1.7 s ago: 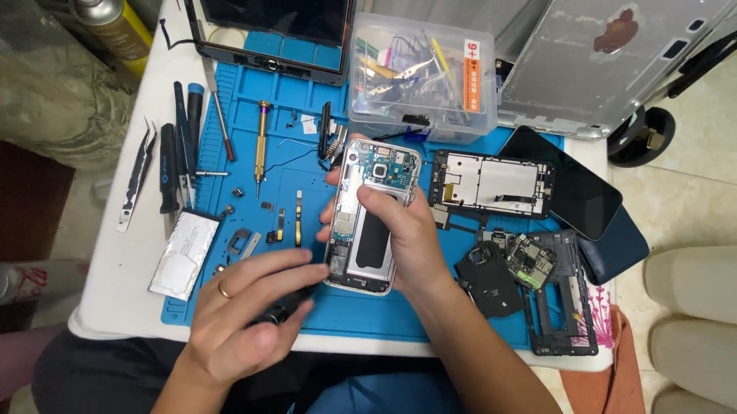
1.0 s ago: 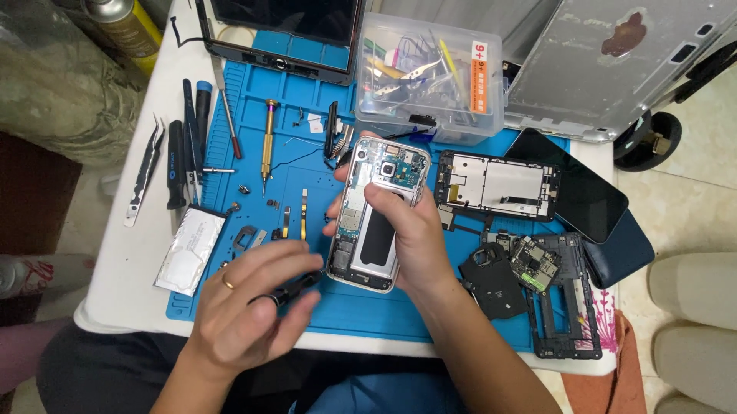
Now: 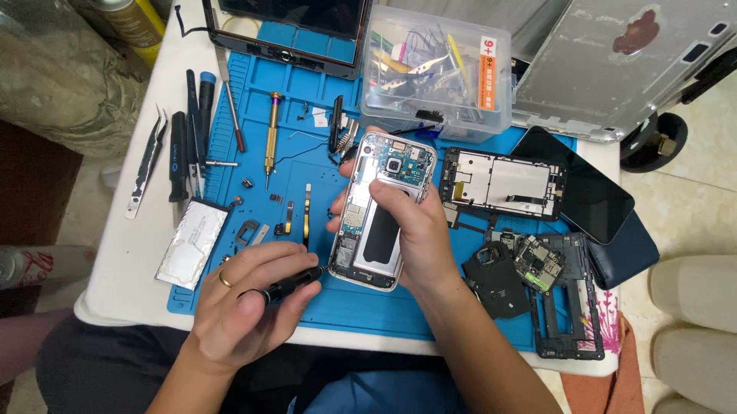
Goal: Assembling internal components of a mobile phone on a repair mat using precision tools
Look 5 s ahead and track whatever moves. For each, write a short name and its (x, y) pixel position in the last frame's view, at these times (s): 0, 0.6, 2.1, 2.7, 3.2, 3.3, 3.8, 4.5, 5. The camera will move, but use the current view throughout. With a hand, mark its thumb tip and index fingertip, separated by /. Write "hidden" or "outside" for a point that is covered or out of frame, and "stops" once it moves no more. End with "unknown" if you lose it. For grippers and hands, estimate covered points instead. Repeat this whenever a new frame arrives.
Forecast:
opened silver smartphone with blue circuit board: (381, 210) (381, 209) (380, 215) (378, 213) (378, 213) (378, 212) (378, 211) (394, 203) (504, 225)
black precision screwdriver: (290, 285) (298, 286) (323, 302) (317, 297) (318, 296) (314, 296) (295, 296) (214, 208) (243, 177)
left hand: (317, 289)/(257, 292) (323, 294)/(293, 290) (340, 305)/(316, 308) (332, 306)/(312, 308) (332, 304)/(302, 303) (328, 305)/(299, 303) (330, 300)/(258, 296) (248, 220)/(218, 192) (274, 188)/(263, 168)
right hand: (369, 183)/(362, 147) (371, 183)/(363, 145) (363, 189)/(342, 176) (362, 188)/(339, 174) (362, 186)/(342, 171) (363, 185)/(342, 171) (365, 184)/(342, 170) (402, 173)/(374, 150) (552, 273)/(597, 168)

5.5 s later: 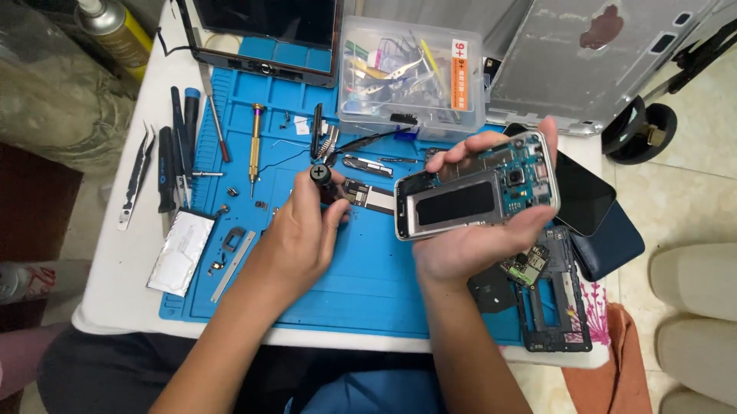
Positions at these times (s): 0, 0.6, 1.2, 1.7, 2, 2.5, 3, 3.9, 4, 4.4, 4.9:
opened silver smartphone with blue circuit board: (476, 187) (399, 197) (388, 200) (390, 199) (386, 201) (387, 200) (383, 203) (382, 203) (383, 203) (389, 200) (392, 198)
black precision screwdriver: (327, 186) (269, 249) (324, 278) (341, 293) (336, 289) (341, 287) (328, 287) (318, 284) (324, 282) (335, 273) (338, 269)
left hand: (346, 208)/(341, 186) (312, 264)/(228, 222) (353, 299)/(290, 276) (344, 311)/(336, 307) (367, 303)/(310, 295) (360, 294)/(325, 295) (348, 300)/(305, 284) (350, 296)/(281, 287) (351, 296)/(285, 283) (349, 289)/(309, 267) (364, 287)/(307, 259)
right hand: (553, 208)/(548, 124) (474, 154)/(410, 109) (460, 158)/(393, 111) (459, 158)/(393, 112) (454, 157)/(390, 114) (455, 156)/(392, 115) (455, 158)/(393, 117) (453, 159)/(391, 117) (453, 160)/(392, 118) (455, 156)/(395, 116) (463, 155)/(401, 113)

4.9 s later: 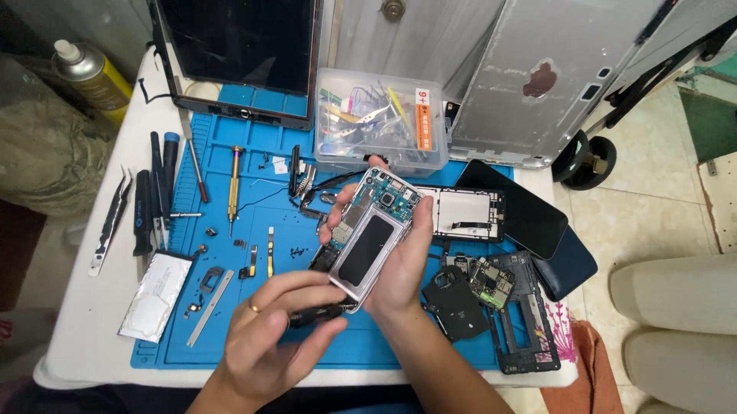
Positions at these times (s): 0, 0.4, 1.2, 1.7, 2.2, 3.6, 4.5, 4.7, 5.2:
black precision screwdriver: (316, 313) (316, 314) (308, 314) (309, 303) (307, 305) (87, 264) hidden hidden hidden
left hand: (341, 327)/(286, 307) (335, 328)/(283, 305) (338, 331)/(270, 305) (323, 321)/(285, 285) (329, 325)/(285, 290) (96, 294)/(91, 261) (190, 214)/(182, 215) (189, 212)/(186, 214) (171, 200)/(190, 183)
right hand: (428, 197)/(371, 160) (429, 197)/(373, 159) (429, 197)/(372, 159) (427, 197)/(374, 159) (429, 197)/(374, 159) (433, 193)/(374, 154) (416, 191)/(356, 156) stops

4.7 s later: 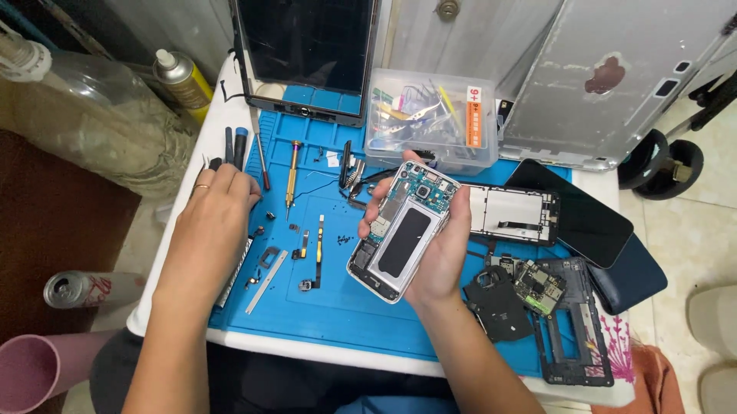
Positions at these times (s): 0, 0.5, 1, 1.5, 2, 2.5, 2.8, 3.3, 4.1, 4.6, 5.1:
opened silver smartphone with blue circuit board: (403, 231) (401, 231) (403, 230) (406, 232) (407, 230) (403, 234) (400, 235) (402, 235) (404, 233) (389, 239) (389, 238)
small silver metal bit tool: hidden hidden hidden (376, 290) (358, 282) (341, 274) (342, 272) (345, 271) (345, 272) (356, 259) (351, 261)
left hand: (254, 198)/(251, 200) (242, 185)/(258, 171) (391, 312)/(392, 297) (369, 297)/(370, 287) (383, 302)/(384, 293) (332, 274)/(335, 266) (332, 274)/(333, 268) (332, 274)/(335, 268) (334, 271)/(336, 265) (342, 270)/(346, 261) (336, 269)/(339, 262)
right hand: (463, 185)/(404, 150) (459, 185)/(401, 152) (460, 188)/(403, 153) (463, 189)/(406, 153) (466, 191)/(411, 155) (466, 193)/(405, 153) (465, 196)/(402, 155) (467, 195)/(404, 154) (467, 193)/(405, 151) (444, 202)/(379, 163) (445, 199)/(380, 161)

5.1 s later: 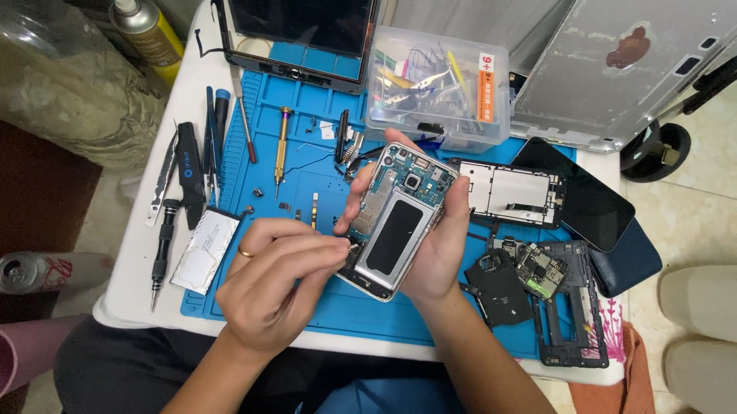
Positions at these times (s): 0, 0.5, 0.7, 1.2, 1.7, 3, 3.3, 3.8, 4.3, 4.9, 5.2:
opened silver smartphone with blue circuit board: (396, 221) (397, 222) (396, 222) (392, 222) (366, 272) (459, 252) (374, 217) (369, 222) (367, 225) (372, 220) (391, 211)
small silver metal bit tool: (354, 246) (358, 243) (358, 243) (349, 245) (311, 238) (242, 218) (254, 224) (320, 260) (340, 250) (326, 252) (328, 261)
left hand: (339, 257)/(343, 249) (345, 252)/(348, 242) (344, 252)/(348, 242) (334, 248)/(335, 241) (288, 230)/(297, 230) (223, 217)/(222, 219) (237, 222)/(238, 223) (315, 264)/(309, 253) (337, 258)/(329, 247) (321, 254)/(315, 246) (322, 266)/(317, 255)
right hand: (463, 179)/(387, 133) (462, 179)/(386, 133) (460, 179)/(387, 134) (408, 191)/(389, 131) (328, 247)/(325, 241) (383, 217)/(370, 220) (358, 215)/(358, 205) (404, 132)/(375, 154) (411, 138)/(363, 166) (426, 132)/(375, 159) (455, 124)/(401, 149)

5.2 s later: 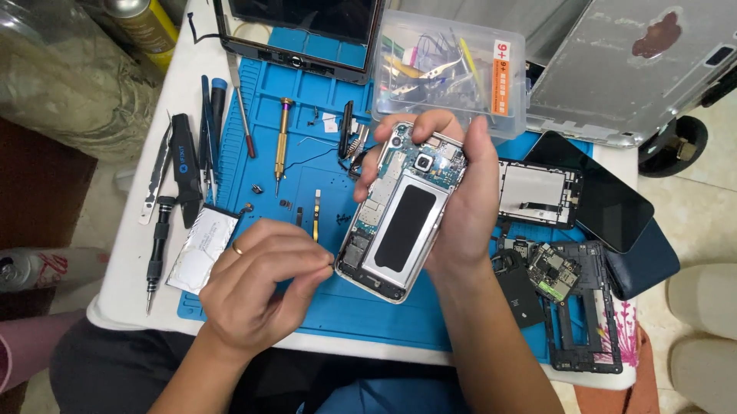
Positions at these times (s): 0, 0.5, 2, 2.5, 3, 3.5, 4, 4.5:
opened silver smartphone with blue circuit board: (402, 212) (400, 214) (404, 228) (424, 205) (405, 210) (392, 225) (390, 228) (396, 226)
small silver metal bit tool: (334, 265) hidden (280, 239) (278, 244) (301, 263) (321, 272) (308, 274) (317, 272)
left hand: (328, 270)/(323, 258) (339, 268)/(332, 254) (260, 234)/(252, 233) (265, 239)/(256, 237) (294, 265)/(281, 261) (323, 281)/(311, 269) (303, 277)/(293, 270) (313, 273)/(300, 266)
right hand: (474, 117)/(414, 144) (467, 120)/(412, 146) (387, 219)/(393, 225) (392, 193)/(388, 191) (481, 126)/(423, 138) (462, 136)/(409, 154) (461, 138)/(410, 161) (467, 139)/(414, 159)

